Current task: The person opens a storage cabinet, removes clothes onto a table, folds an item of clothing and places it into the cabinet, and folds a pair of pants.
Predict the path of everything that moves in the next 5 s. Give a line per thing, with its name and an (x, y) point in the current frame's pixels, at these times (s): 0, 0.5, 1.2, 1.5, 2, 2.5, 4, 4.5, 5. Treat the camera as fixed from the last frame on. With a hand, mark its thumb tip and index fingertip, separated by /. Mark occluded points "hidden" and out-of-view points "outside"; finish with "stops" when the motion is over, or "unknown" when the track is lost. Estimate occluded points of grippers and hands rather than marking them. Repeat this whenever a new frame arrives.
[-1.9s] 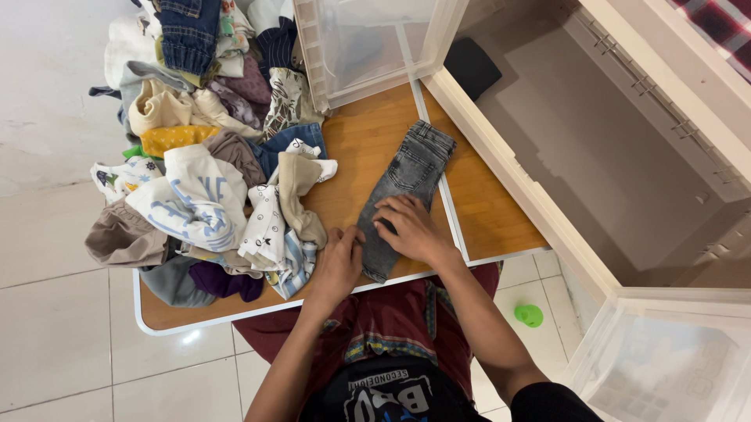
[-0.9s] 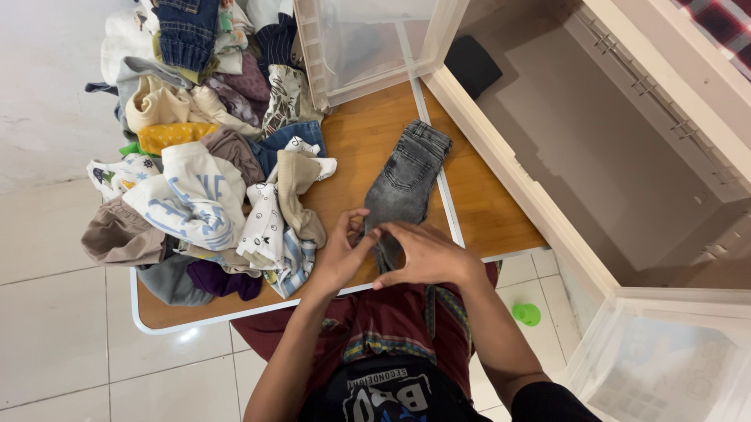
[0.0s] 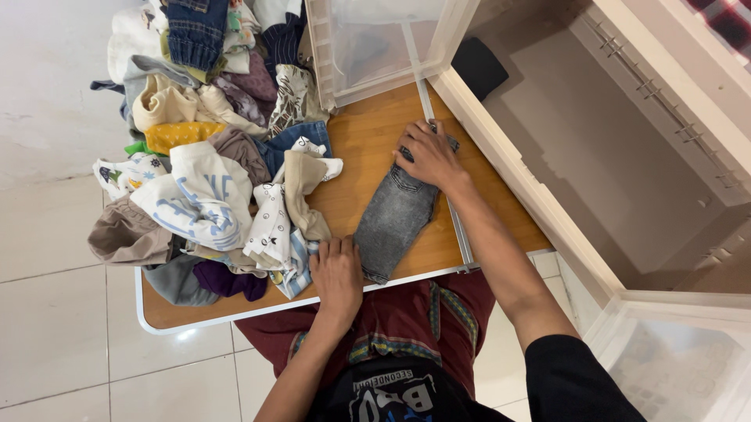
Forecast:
left hand: (355, 248)/(350, 238) (355, 249)/(349, 246) (353, 249)/(347, 249) (352, 249)/(345, 248) (354, 250)/(346, 253) (350, 254)/(345, 252) (349, 256)/(344, 251) (359, 260)/(350, 257) (381, 265)/(386, 251)
right hand: (396, 153)/(403, 149) (398, 153)/(405, 147) (404, 154)/(407, 144) (405, 152)/(405, 137) (407, 146)/(416, 125) (417, 139)/(433, 123) (409, 150)/(425, 124) (389, 176)/(405, 147) (417, 197)/(416, 186)

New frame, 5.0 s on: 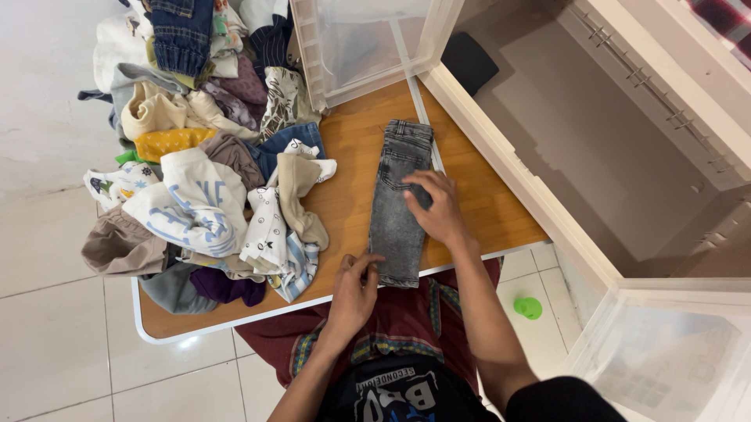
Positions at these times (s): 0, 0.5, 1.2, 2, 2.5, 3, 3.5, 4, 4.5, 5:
small gray denim jeans: (400, 204) (399, 196) (403, 180) (401, 176) (401, 176) (399, 175) (399, 174) (399, 173) (400, 176) (396, 183)
left hand: (375, 265)/(379, 251) (386, 240)/(391, 237) (388, 216)/(367, 196) (378, 207)/(372, 207) (377, 208)/(368, 206) (399, 220)/(394, 193) (399, 220)/(391, 191) (395, 222)/(393, 192) (397, 228)/(392, 193) (400, 241)/(390, 217)
right hand: (407, 196)/(405, 185) (441, 244)/(407, 220) (410, 219)/(412, 215) (415, 195)/(422, 202) (413, 191)/(423, 196) (410, 190)/(423, 188) (410, 195)/(426, 177) (401, 204)/(407, 180) (401, 207)/(408, 181) (403, 208)/(406, 188)

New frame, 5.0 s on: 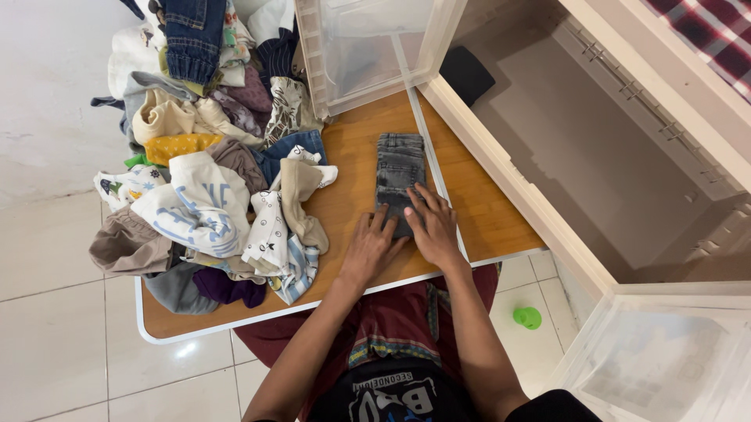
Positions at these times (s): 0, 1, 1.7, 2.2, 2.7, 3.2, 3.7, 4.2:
left hand: (403, 242)/(394, 218) (395, 238)/(393, 195) (406, 210)/(397, 195) (399, 178)/(382, 176) (394, 164)/(378, 166) (393, 166)/(374, 165) (393, 169)/(379, 166) (384, 155)/(388, 178)
right hand: (407, 210)/(410, 191) (421, 222)/(419, 204) (420, 205)/(423, 200) (418, 182)/(419, 185) (417, 174)/(437, 174) (416, 172)/(435, 170) (420, 177)/(423, 184) (425, 182)/(421, 171)

